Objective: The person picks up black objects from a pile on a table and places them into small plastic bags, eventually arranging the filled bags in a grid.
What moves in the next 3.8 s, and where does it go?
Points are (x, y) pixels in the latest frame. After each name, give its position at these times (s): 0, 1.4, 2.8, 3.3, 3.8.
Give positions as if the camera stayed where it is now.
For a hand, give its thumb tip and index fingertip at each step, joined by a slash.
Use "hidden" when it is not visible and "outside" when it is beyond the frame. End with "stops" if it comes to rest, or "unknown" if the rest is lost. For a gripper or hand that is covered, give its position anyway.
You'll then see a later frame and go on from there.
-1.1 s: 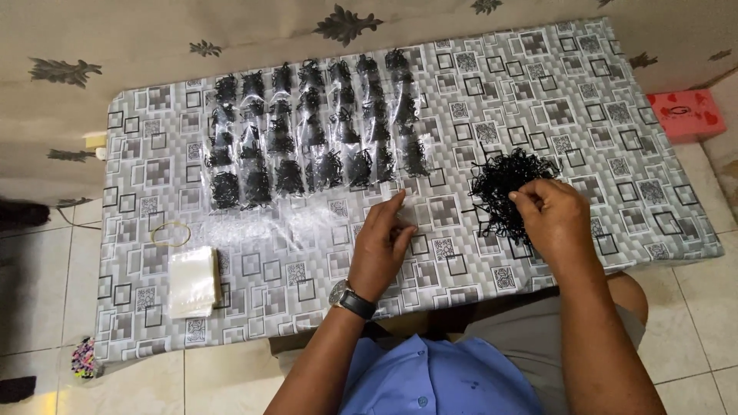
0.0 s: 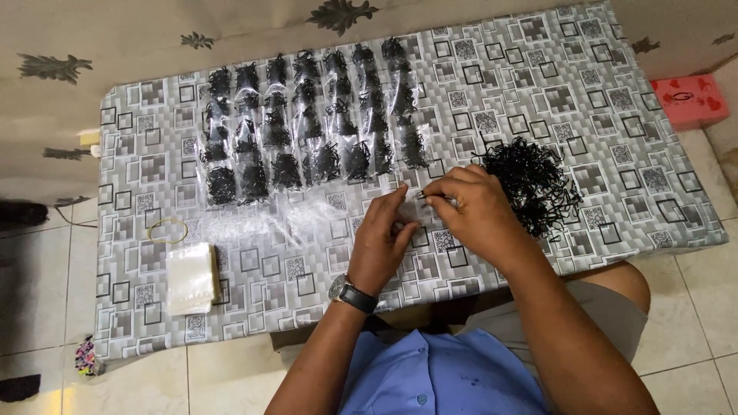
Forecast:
small black elastic band: (420, 197) (409, 210) hidden hidden hidden
small black elastic band: hidden hidden (478, 180) (507, 182) (424, 172)
left hand: (416, 223)/(405, 185) (417, 225)/(401, 185) (417, 226)/(402, 183) (411, 209)/(397, 165) (414, 207)/(401, 164)
right hand: (433, 198)/(427, 194) (498, 186)/(498, 180) (478, 190)/(479, 172) (505, 188)/(503, 181) (435, 183)/(426, 177)

